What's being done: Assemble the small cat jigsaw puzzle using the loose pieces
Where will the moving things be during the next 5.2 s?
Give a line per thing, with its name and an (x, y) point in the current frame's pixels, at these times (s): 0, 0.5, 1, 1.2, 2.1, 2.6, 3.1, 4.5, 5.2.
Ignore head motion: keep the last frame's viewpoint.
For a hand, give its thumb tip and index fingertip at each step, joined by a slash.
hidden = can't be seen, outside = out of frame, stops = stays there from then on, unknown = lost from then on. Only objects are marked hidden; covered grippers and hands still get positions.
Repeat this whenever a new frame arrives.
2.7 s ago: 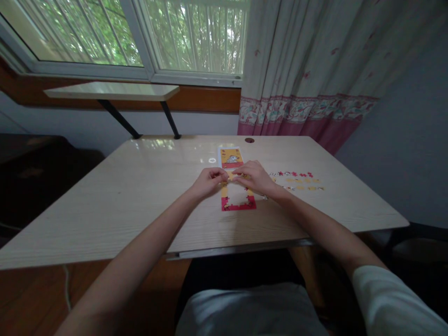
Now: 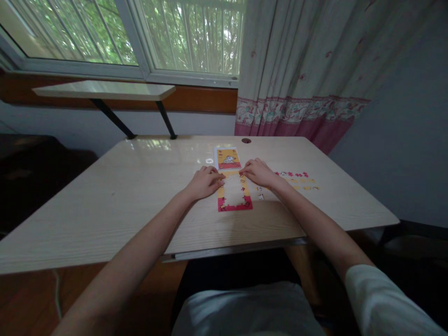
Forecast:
yellow jigsaw piece: hidden hidden hidden hidden (288, 180) (287, 181) (260, 169) (235, 173) (233, 175)
right hand: (244, 172)/(239, 173) (246, 171)/(241, 171) (276, 174)/(275, 175) (289, 175)/(288, 175) (288, 182)/(287, 181) (287, 185)/(288, 181) (260, 173)/(263, 169) (238, 175)/(239, 172) (235, 177)/(235, 175)

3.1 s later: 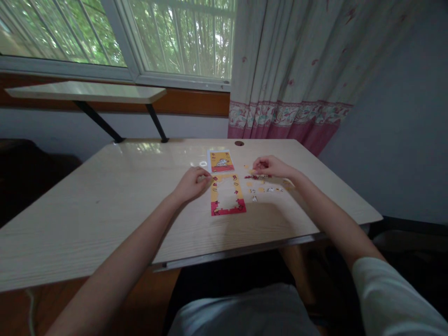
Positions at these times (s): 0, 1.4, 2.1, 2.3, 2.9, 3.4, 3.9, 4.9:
yellow jigsaw piece: (253, 172) (229, 176) (226, 178) stops
left hand: (211, 178)/(212, 180) (221, 179)/(221, 180) (212, 183)/(215, 181) (215, 184)/(217, 181) (219, 185)/(222, 180) (222, 184)/(222, 181) (220, 185)/(222, 181) (208, 182)/(209, 182)
right hand: (253, 176)/(256, 172) (232, 178)/(232, 175) (228, 180)/(229, 178) (228, 180)/(229, 178) (229, 180)/(228, 180) (229, 180)/(228, 181) (231, 181)/(227, 180) (262, 185)/(258, 186)

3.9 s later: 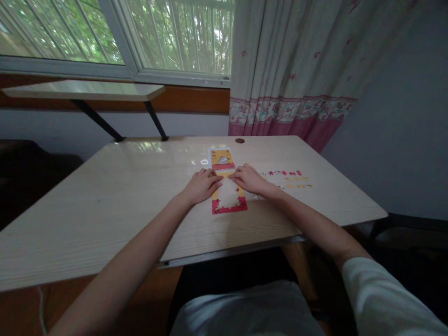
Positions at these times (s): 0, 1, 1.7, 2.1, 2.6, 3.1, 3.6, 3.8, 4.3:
yellow jigsaw piece: hidden (260, 182) (252, 180) (239, 176) (227, 180) (227, 182) (238, 175) (234, 174) (233, 176)
left hand: (220, 183)/(223, 179) (209, 181)/(210, 181) (209, 181)/(210, 180) (214, 180)/(216, 183) (225, 181)/(224, 184) (221, 183)/(222, 185) (210, 177)/(212, 177) (210, 179)/(212, 176) (213, 182)/(213, 178)
right hand: (232, 179)/(228, 178) (263, 182)/(260, 184) (253, 184)/(251, 182) (241, 179)/(238, 176) (227, 182)/(226, 178) (230, 184)/(227, 180) (237, 177)/(235, 175) (237, 176)/(236, 173) (234, 178)/(234, 176)

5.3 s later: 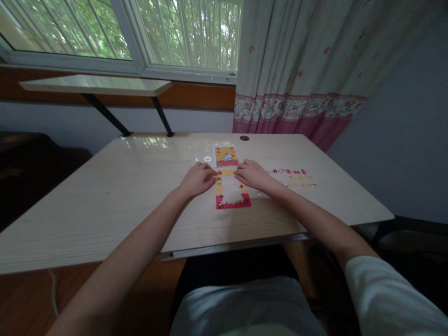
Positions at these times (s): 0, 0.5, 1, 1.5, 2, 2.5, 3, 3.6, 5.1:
right hand: (235, 176)/(237, 176) (236, 174)/(236, 175) (233, 178)/(231, 176) (234, 178)/(229, 176) (229, 180)/(225, 176) (251, 162)/(248, 162) (250, 163)/(250, 162) (248, 163)/(247, 160) (266, 158)/(264, 160)

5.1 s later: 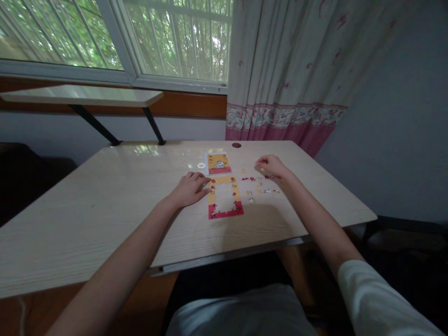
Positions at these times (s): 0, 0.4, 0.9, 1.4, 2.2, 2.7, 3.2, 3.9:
yellow jigsaw piece: (300, 183) (300, 183) (300, 183) (299, 182) (297, 182) (239, 176) (218, 184) (218, 181)
right hand: (258, 165)/(256, 166) (291, 176)/(291, 177) (300, 180)/(299, 180) (298, 185)/(299, 184) (295, 187)/(303, 185) (237, 175)/(238, 172) (218, 183)/(222, 179) (223, 180)/(222, 181)

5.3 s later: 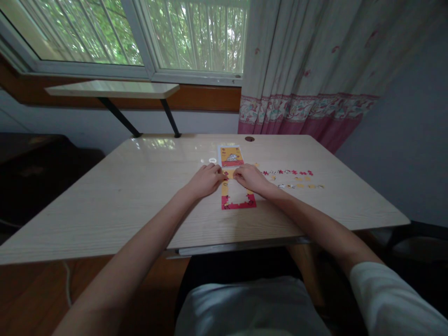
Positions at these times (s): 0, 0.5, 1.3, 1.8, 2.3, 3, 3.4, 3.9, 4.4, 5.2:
yellow jigsaw piece: (256, 165) (256, 165) (256, 165) (256, 165) (256, 165) (256, 164) (256, 166) (255, 166) (240, 170) (234, 171)
right hand: (236, 175)/(235, 177) (236, 178)/(234, 179) (250, 179)/(246, 174) (254, 175)/(250, 170) (270, 163)/(266, 162) (258, 164)/(254, 162) (258, 165)/(254, 164) (258, 165)/(256, 165) (239, 171)/(243, 170) (236, 174)/(235, 171)

